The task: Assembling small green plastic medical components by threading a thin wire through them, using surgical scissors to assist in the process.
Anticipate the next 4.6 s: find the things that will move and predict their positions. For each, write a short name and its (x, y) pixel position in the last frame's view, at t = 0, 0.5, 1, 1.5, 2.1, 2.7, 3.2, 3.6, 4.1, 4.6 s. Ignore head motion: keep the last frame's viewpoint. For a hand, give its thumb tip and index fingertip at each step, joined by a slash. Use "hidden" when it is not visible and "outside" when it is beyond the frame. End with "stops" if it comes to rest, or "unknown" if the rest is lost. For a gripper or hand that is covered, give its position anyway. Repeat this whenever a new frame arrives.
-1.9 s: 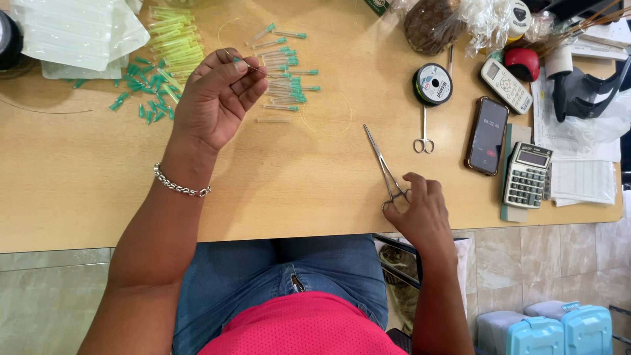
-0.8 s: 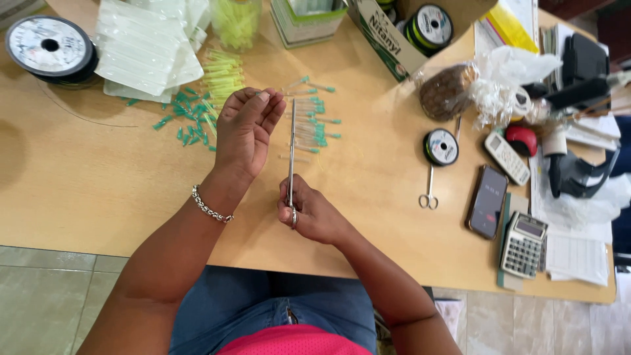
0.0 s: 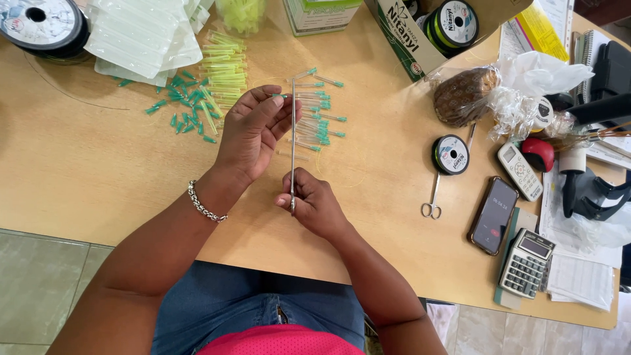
steel forceps: (293, 148) (294, 149) (299, 153) (301, 154) (300, 152) (304, 154) (299, 149) (302, 152) (379, 164) (396, 185)
needle with green hub: (284, 96) (287, 98) (292, 104) (294, 104) (293, 105) (296, 113) (294, 108) (294, 110) (285, 94) (313, 127)
left hand: (281, 97)/(279, 91) (281, 98)/(284, 95) (289, 104)/(290, 103) (291, 105)/(291, 103) (291, 106)/(292, 105) (290, 112)/(296, 113) (289, 107)/(290, 111) (292, 107)/(297, 108) (278, 93)/(287, 92) (304, 124)/(312, 127)
right hand: (276, 197)/(285, 193) (277, 199)/(290, 193) (280, 208)/(294, 195) (280, 198)/(297, 198) (280, 198)/(297, 198) (311, 217)/(303, 217) (277, 190)/(300, 190) (291, 211)/(299, 210) (362, 210)/(377, 199) (387, 210)/(399, 207)

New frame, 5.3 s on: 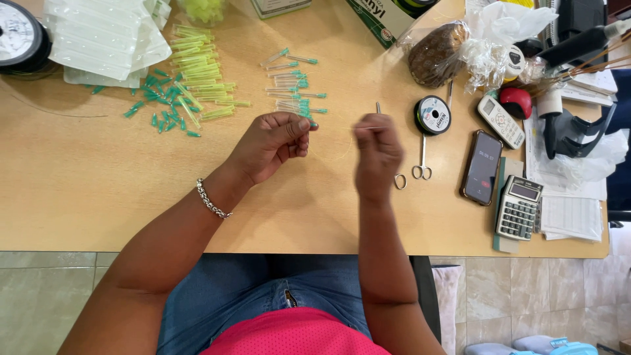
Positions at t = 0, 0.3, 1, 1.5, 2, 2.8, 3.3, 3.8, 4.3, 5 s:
needle with green hub: (313, 123) (217, 48) (185, 87) hidden hidden hidden hidden hidden hidden hidden
thin yellow thread: (340, 126) hidden hidden hidden hidden (300, 116) (302, 125) stops
left hand: (308, 121)/(310, 130) (213, 51)/(217, 51) (190, 96)/(179, 79) (300, 120)/(294, 123) (294, 120)/(283, 130) (298, 120)/(296, 126) (300, 132)/(298, 130) (300, 135)/(298, 130) stops
right hand: (360, 124)/(357, 127) (533, 121)/(537, 131) (370, 94)/(367, 94) (300, 124)/(309, 127) (302, 120)/(310, 130) (308, 119)/(306, 118) (305, 124)/(310, 128) (309, 118)/(305, 120) stops

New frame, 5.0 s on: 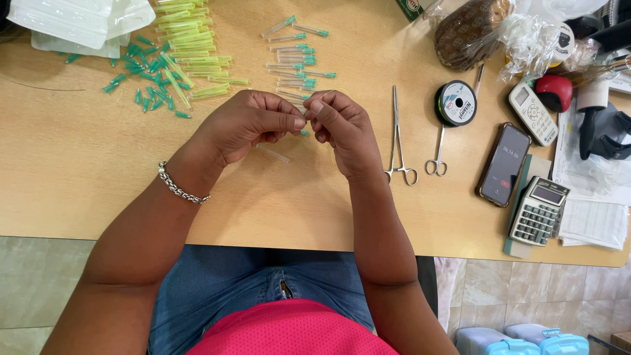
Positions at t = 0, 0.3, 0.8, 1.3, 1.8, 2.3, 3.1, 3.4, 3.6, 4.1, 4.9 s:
steel forceps: (397, 137) (397, 137) (397, 137) (397, 137) (397, 137) (397, 137) (397, 137) (397, 137) (397, 137) (397, 137) (374, 138)
thin yellow thread: (306, 114) (306, 115) (306, 116) (305, 116) (282, 75) (271, 55) (277, 60) (278, 60) (276, 57) (283, 65) (290, 77)
left hand: (302, 126)/(300, 120) (302, 127)/(300, 121) (302, 126)/(300, 120) (301, 127)/(299, 121) (279, 82)/(278, 79) (271, 71)/(267, 71) (276, 76)/(272, 76) (276, 77)/(274, 77) (273, 76)/(271, 76) (283, 84)/(280, 81) (287, 81)/(285, 80)
right hand: (314, 103)/(311, 108) (312, 103)/(311, 108) (315, 102)/(313, 110) (316, 101)/(313, 107) (378, 133)/(381, 122) (392, 184)/(414, 167) (398, 154)/(394, 153) (405, 85)/(403, 93) (392, 46)/(403, 15) (388, 188)/(409, 170) (354, 223)/(344, 173)

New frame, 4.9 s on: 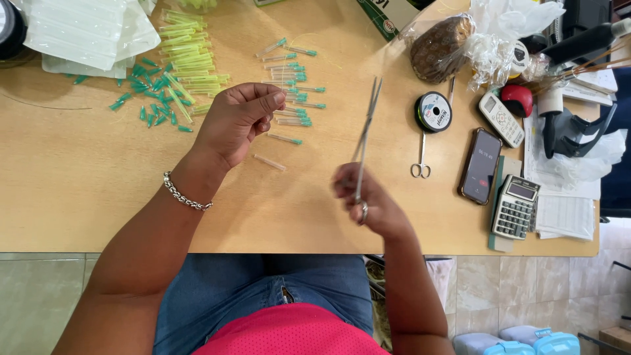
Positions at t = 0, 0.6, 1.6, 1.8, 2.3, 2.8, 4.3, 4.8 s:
steel forceps: (365, 143) (299, 122) stops
thin yellow thread: (287, 93) (298, 99) stops
right hand: (352, 222)/(339, 179) (355, 172)/(286, 177) (353, 176)/(296, 180) (347, 176)/(299, 181) (322, 175)/(309, 185) (350, 182)/(293, 184) (354, 163)/(302, 184) (343, 165)/(311, 185)

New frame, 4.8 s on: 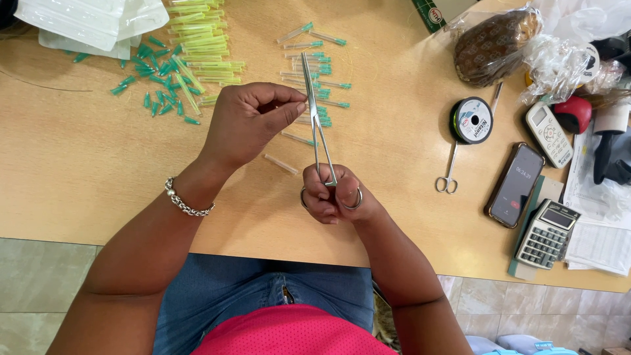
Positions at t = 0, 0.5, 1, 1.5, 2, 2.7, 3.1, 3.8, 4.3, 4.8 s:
steel forceps: (317, 128) (318, 128) (320, 129) (320, 130) (321, 133) (319, 132) (318, 130) (378, 180) (410, 218) (410, 218)
thin yellow thread: (315, 102) (316, 102) (317, 103) (318, 103) (318, 104) (318, 105) (316, 105) (296, 88) (308, 103) (326, 133)
left hand: (300, 106)/(304, 102) (301, 109)/(306, 102) (301, 111)/(305, 104) (301, 111)/(306, 102) (308, 113)/(309, 104) (307, 112)/(310, 104) (304, 111)/(307, 103) (289, 91)/(291, 83) (299, 108)/(302, 100) (314, 147)/(317, 138)
right hand: (361, 181)/(323, 195) (368, 182)/(319, 195) (370, 183)/(319, 196) (364, 186)/(323, 197) (378, 183)/(316, 198) (373, 183)/(318, 198) (362, 182)/(323, 198) (361, 222)/(382, 215) (374, 191)/(382, 177) (335, 126)/(323, 131)

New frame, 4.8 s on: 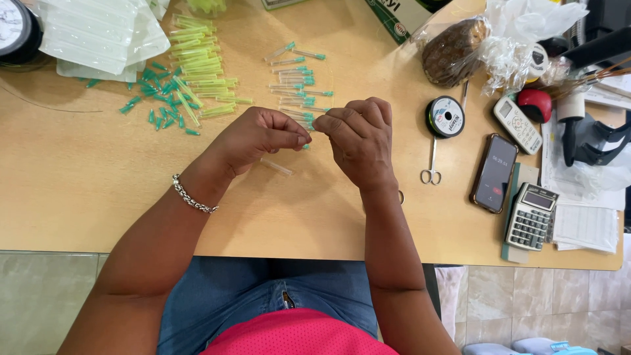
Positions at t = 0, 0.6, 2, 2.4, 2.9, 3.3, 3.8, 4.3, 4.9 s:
thin yellow thread: (315, 128) (314, 121) (320, 130) (309, 122) (311, 122) (304, 109) (314, 128) stops
left hand: (306, 143)/(308, 135) (303, 133)/(310, 124) (314, 145)/(323, 130) (302, 123)/(310, 105) (305, 133)/(315, 119) (304, 124)/(310, 103) (305, 138)/(318, 129) (308, 129)/(312, 122) (313, 135)/(314, 130)
right hand: (323, 119)/(313, 126) (315, 122)/(314, 122) (326, 130)/(322, 126) (315, 134)/(310, 134) (320, 128)/(313, 129) (306, 134)/(308, 133) (319, 126)/(320, 126) (317, 128)/(318, 130) (324, 125)/(325, 126)

